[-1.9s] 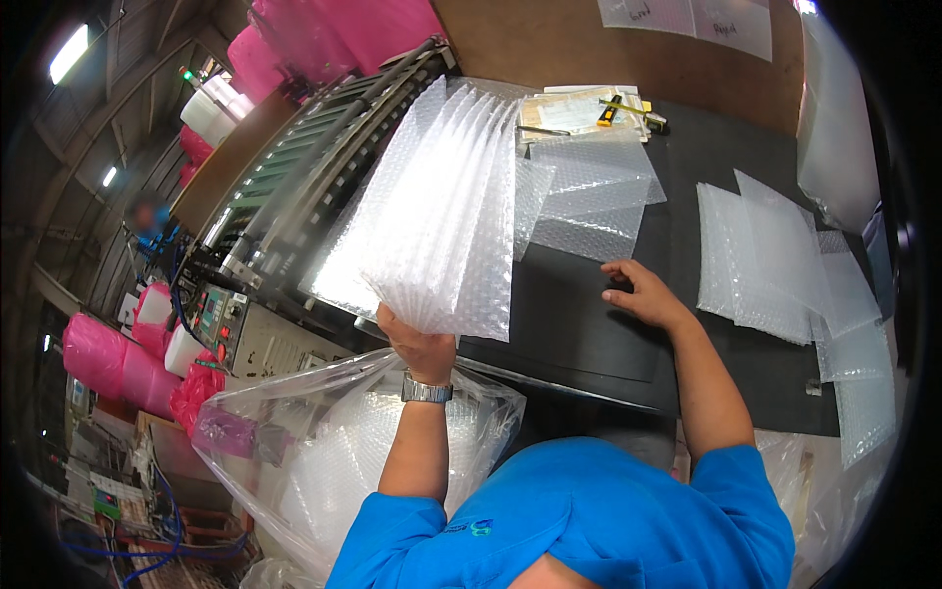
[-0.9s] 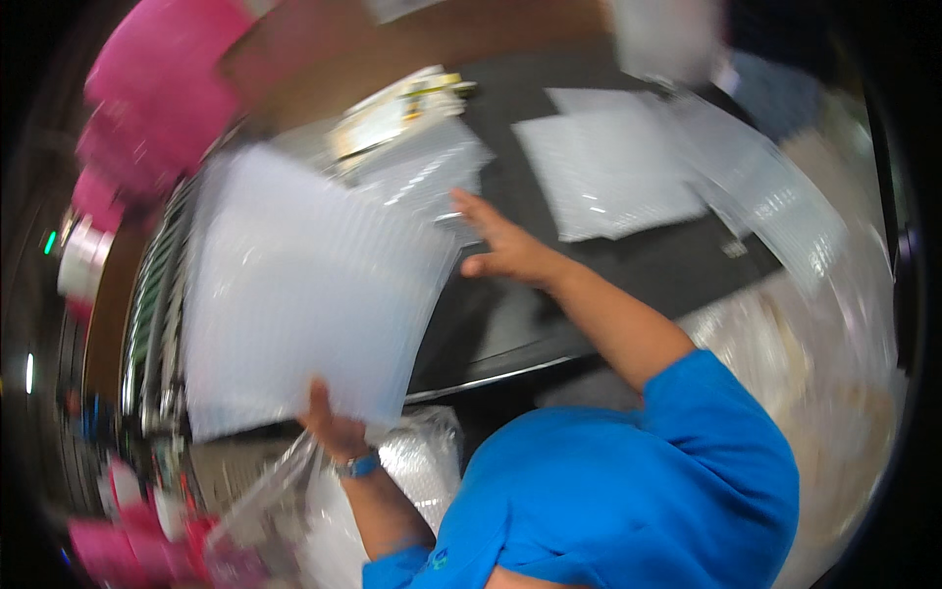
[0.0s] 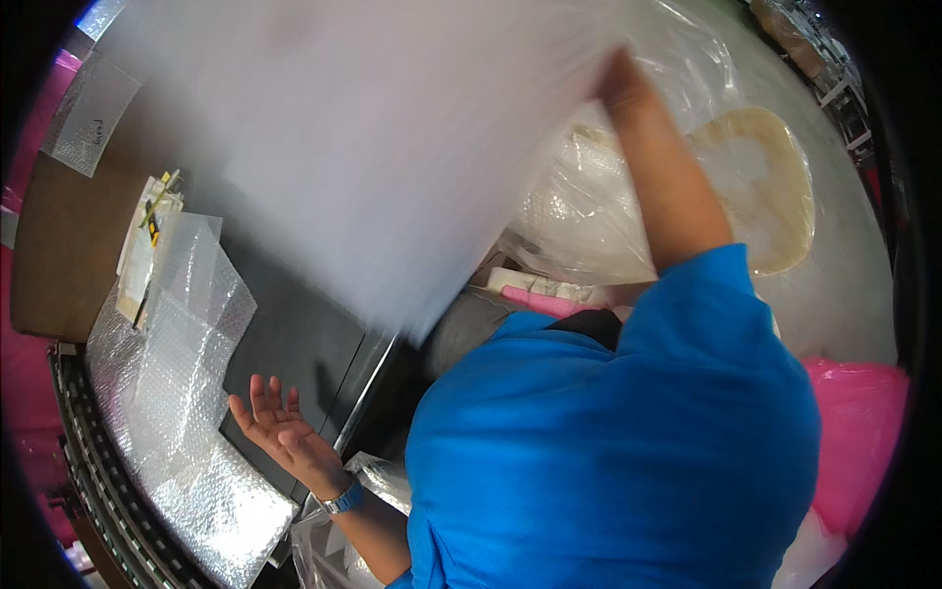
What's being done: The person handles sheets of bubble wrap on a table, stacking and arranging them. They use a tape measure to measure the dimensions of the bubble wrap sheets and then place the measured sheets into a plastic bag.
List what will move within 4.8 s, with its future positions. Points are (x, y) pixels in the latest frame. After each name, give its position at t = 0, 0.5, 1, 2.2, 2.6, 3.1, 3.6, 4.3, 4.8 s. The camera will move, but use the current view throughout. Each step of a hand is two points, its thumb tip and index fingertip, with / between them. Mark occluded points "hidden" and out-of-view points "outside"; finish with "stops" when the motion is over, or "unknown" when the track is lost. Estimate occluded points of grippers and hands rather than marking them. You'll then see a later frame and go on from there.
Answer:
stack of bubble wrap sheets: (368, 140) (616, 183) hidden hidden hidden hidden hidden hidden hidden
stack of bubble wrap sheets: (184, 324) (184, 324) (184, 324) (209, 334) (232, 298) (214, 352) (190, 376) (215, 389) (229, 373)
left hand: (276, 432)/(235, 394) (301, 402)/(275, 387) outside (207, 391)/(188, 401) (191, 405)/(193, 393) (261, 371)/(231, 371) (177, 476)/(177, 463) (223, 524)/(204, 453) (276, 467)/(263, 447)
right hand: (544, 29)/(518, 14) (675, 187)/(682, 194) (508, 25)/(501, 8) (190, 267)/(209, 258) (232, 248)/(235, 208) (215, 286)/(232, 250) (219, 315)/(179, 237) (258, 313)/(215, 236) (274, 324)/(235, 275)

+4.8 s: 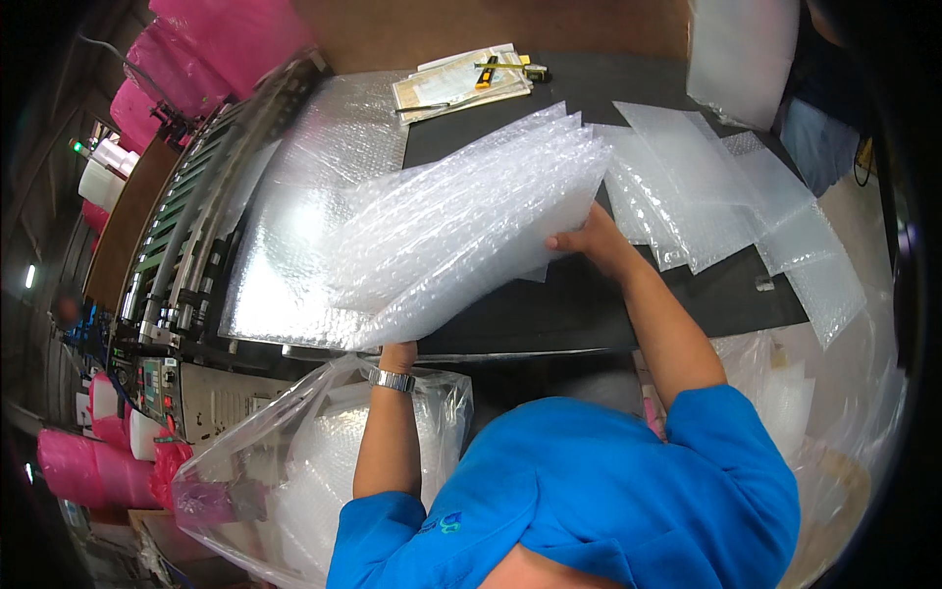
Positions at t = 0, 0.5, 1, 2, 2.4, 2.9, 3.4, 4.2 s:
stack of bubble wrap sheets: (471, 228) (448, 233) (438, 192) (277, 210) (258, 229) (276, 232) (311, 252) (384, 265)
left hand: (403, 312)/(400, 289) (433, 332)/(340, 198) (393, 280)/(352, 229) (318, 295)/(273, 308) (296, 311)/(251, 330) (307, 319)/(258, 333) (336, 332)/(289, 342) (398, 284)/(389, 273)
right hand: (551, 248)/(551, 186) (541, 265)/(528, 195) (530, 203)/(552, 51) (510, 251)/(506, 208) (506, 264)/(498, 227) (503, 253)/(497, 227) (357, 184)/(333, 161) unknown

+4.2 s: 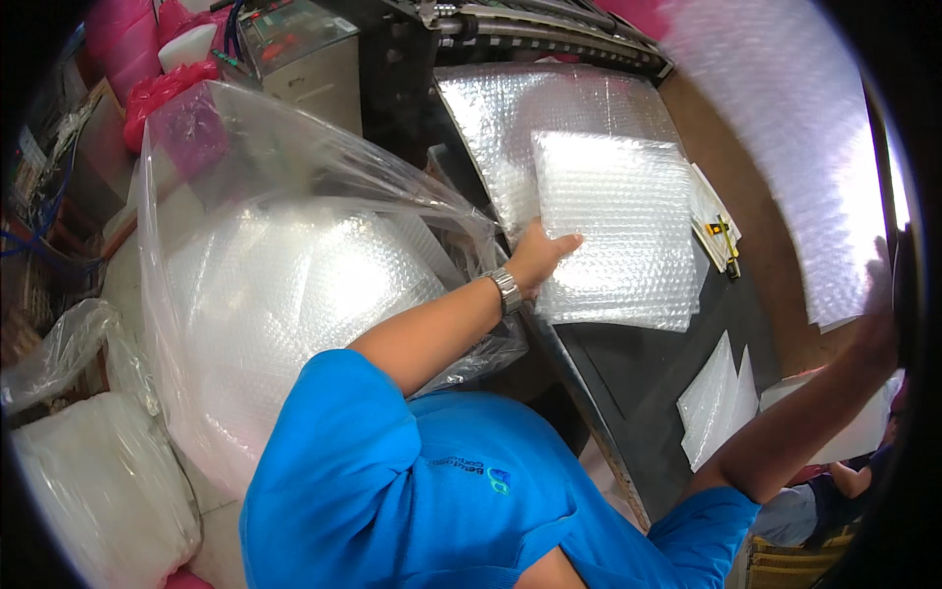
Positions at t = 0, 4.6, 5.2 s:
stack of bubble wrap sheets: (680, 247) (680, 247) (663, 218)

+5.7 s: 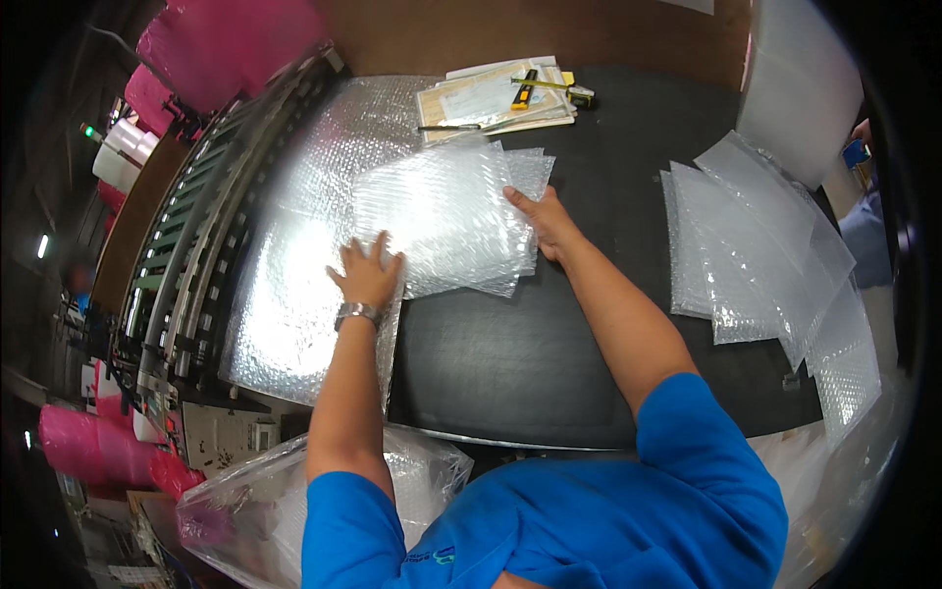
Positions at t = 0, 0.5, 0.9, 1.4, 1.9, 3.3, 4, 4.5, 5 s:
stack of bubble wrap sheets: (445, 218) (477, 256) (506, 273) (431, 244) (417, 243) (345, 243) (307, 257) (339, 272) (656, 239)
left hand: (400, 255)/(379, 234) (392, 329)/(344, 287) (450, 350)/(392, 314) (405, 376)/(375, 343) (417, 354)/(377, 337) (352, 365)/(314, 362) (291, 348)/(319, 318) (322, 358)/(351, 327) (481, 384)/(469, 352)
right hand: (506, 193)/(523, 185) (575, 272)/(570, 179) (597, 304)/(604, 237) (571, 288)/(652, 171) (542, 295)/(557, 243) unknown

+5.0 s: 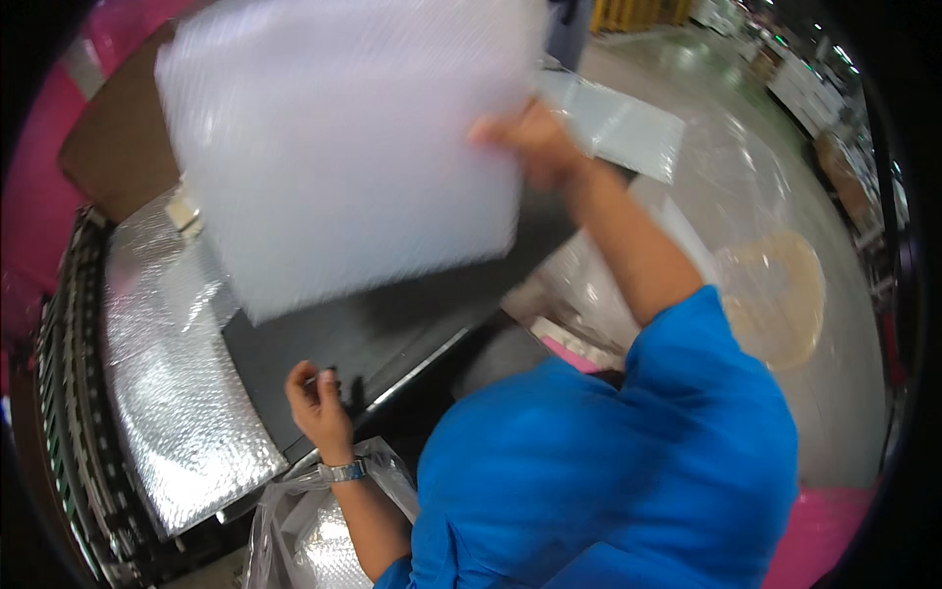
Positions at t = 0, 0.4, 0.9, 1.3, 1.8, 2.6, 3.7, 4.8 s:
stack of bubble wrap sheets: (353, 155) (734, 204) (663, 251) (663, 251) hidden hidden hidden hidden
stack of bubble wrap sheets: (199, 287) (199, 287) (199, 287) (199, 287) (199, 287) (235, 247) (273, 267) (292, 274)
left hand: (327, 371)/(304, 358) (326, 372)/(310, 361) (327, 376)/(313, 367) (335, 374)/(321, 367) (347, 379)/(336, 374) (321, 303)/(302, 294) (376, 322)/(351, 299) (278, 340)/(264, 334)
right hand: (496, 131)/(482, 98) (727, 253)/(736, 249) (731, 203)/(762, 208) (384, 205)/(379, 179) (312, 250)/(300, 221) (311, 247)/(307, 238) (314, 213)/(310, 186) (308, 199)/(309, 192)

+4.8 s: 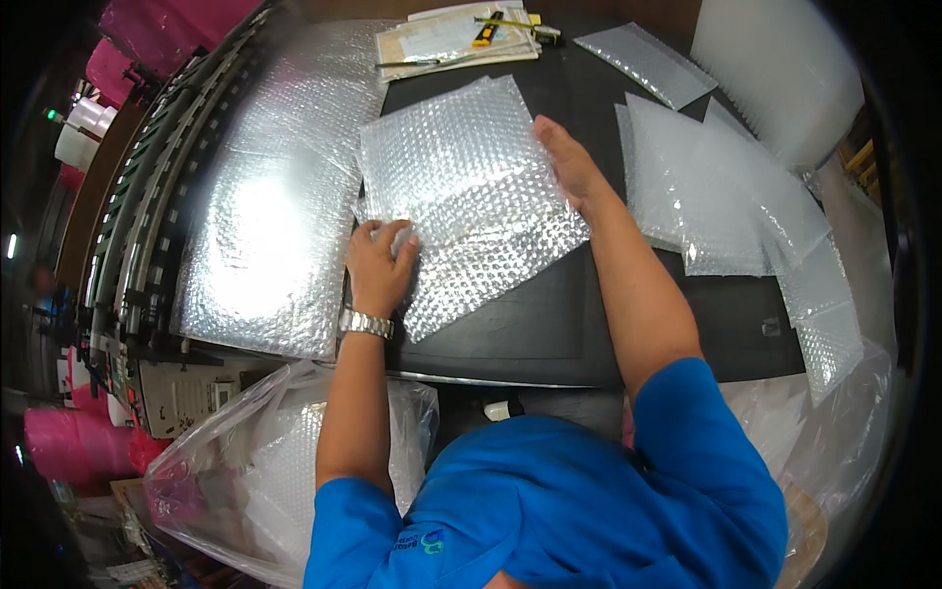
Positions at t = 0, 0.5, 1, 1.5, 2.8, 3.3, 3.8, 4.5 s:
stack of bubble wrap sheets: (471, 199) (425, 189) (451, 156) (451, 159) (439, 232) (420, 250) (418, 280) (339, 263)
left hand: (411, 239)/(400, 223) (348, 199)/(336, 190) (290, 221)/(268, 211) (270, 219)/(232, 225) (359, 317)/(331, 276) (379, 353)/(240, 329) (380, 342)/(356, 308) (310, 329)/(316, 312)
right hand: (533, 132)/(535, 121) (512, 169)/(510, 131) (518, 152)/(546, 120) (518, 153)/(543, 119) (537, 270)/(535, 188) (559, 276)/(568, 212) (552, 281)/(569, 164) (530, 208)/(530, 190)

